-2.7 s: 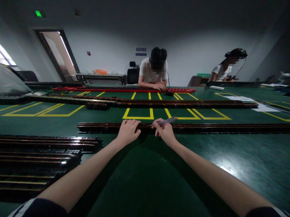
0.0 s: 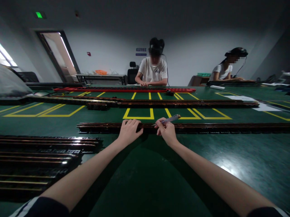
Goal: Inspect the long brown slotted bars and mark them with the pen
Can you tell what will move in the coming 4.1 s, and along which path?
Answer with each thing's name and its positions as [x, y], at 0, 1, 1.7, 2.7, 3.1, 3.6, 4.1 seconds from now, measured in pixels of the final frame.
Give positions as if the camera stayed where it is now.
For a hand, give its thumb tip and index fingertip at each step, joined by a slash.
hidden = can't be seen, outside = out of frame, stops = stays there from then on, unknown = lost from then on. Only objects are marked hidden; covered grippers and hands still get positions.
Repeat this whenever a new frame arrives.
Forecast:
long brown slotted bar: [188, 128] [182, 128] [182, 128] [178, 128] [176, 128] [173, 128] [171, 128]
left hand: [142, 128]/[140, 124] [135, 127]/[141, 122] [144, 129]/[139, 124] [141, 127]/[140, 124] [139, 127]/[141, 124] [136, 126]/[141, 123] [136, 127]/[141, 123]

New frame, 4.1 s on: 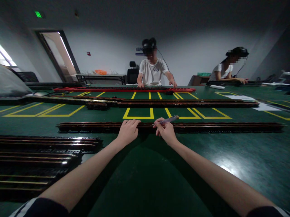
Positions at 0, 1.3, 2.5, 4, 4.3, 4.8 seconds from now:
long brown slotted bar: [171, 128] [169, 128] [163, 128] [158, 128] stops
left hand: [136, 127]/[141, 122] [143, 128]/[140, 123] [138, 126]/[141, 123] [141, 128]/[141, 123] [143, 128]/[141, 123] [143, 128]/[140, 123]

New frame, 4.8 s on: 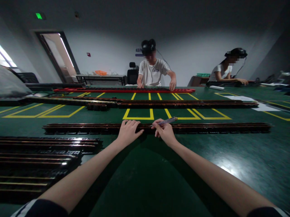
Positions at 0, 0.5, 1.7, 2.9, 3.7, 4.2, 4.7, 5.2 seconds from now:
long brown slotted bar: [158, 128] [158, 129] [152, 129] [147, 128] [147, 128] [146, 129] stops
left hand: [143, 129]/[140, 123] [143, 128]/[140, 124] [137, 128]/[141, 124] [140, 128]/[141, 125] [143, 129]/[139, 124] [142, 129]/[139, 124] stops

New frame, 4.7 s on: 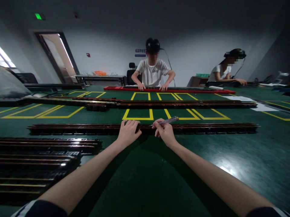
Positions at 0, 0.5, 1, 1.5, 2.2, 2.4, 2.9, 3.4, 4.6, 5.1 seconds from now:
long brown slotted bar: [144, 129] [144, 129] [144, 129] [141, 129] [137, 129] [137, 129] [137, 129] [136, 129] [133, 129] [130, 129]
left hand: [140, 128]/[140, 124] [140, 128]/[141, 125] [140, 128]/[141, 125] [137, 128]/[141, 124] [134, 128]/[140, 124] [137, 129]/[141, 124] [143, 130]/[140, 124] [142, 129]/[140, 124] [139, 128]/[141, 125] [136, 128]/[141, 124]

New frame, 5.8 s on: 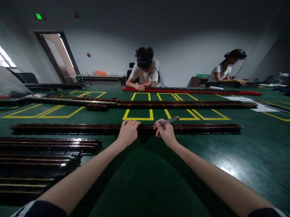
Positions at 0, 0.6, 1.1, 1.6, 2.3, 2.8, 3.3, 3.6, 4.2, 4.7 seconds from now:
long brown slotted bar: [127, 129] [126, 129] [125, 129] [123, 130] [122, 129] [121, 129] [120, 129] [119, 128] stops
left hand: [134, 128]/[141, 124] [133, 127]/[141, 123] [133, 127]/[140, 122] [139, 130]/[141, 123] [143, 130]/[141, 124] [142, 130]/[140, 124] [142, 129]/[141, 124] [142, 129]/[141, 124] [140, 128]/[142, 124] [138, 128]/[141, 124]

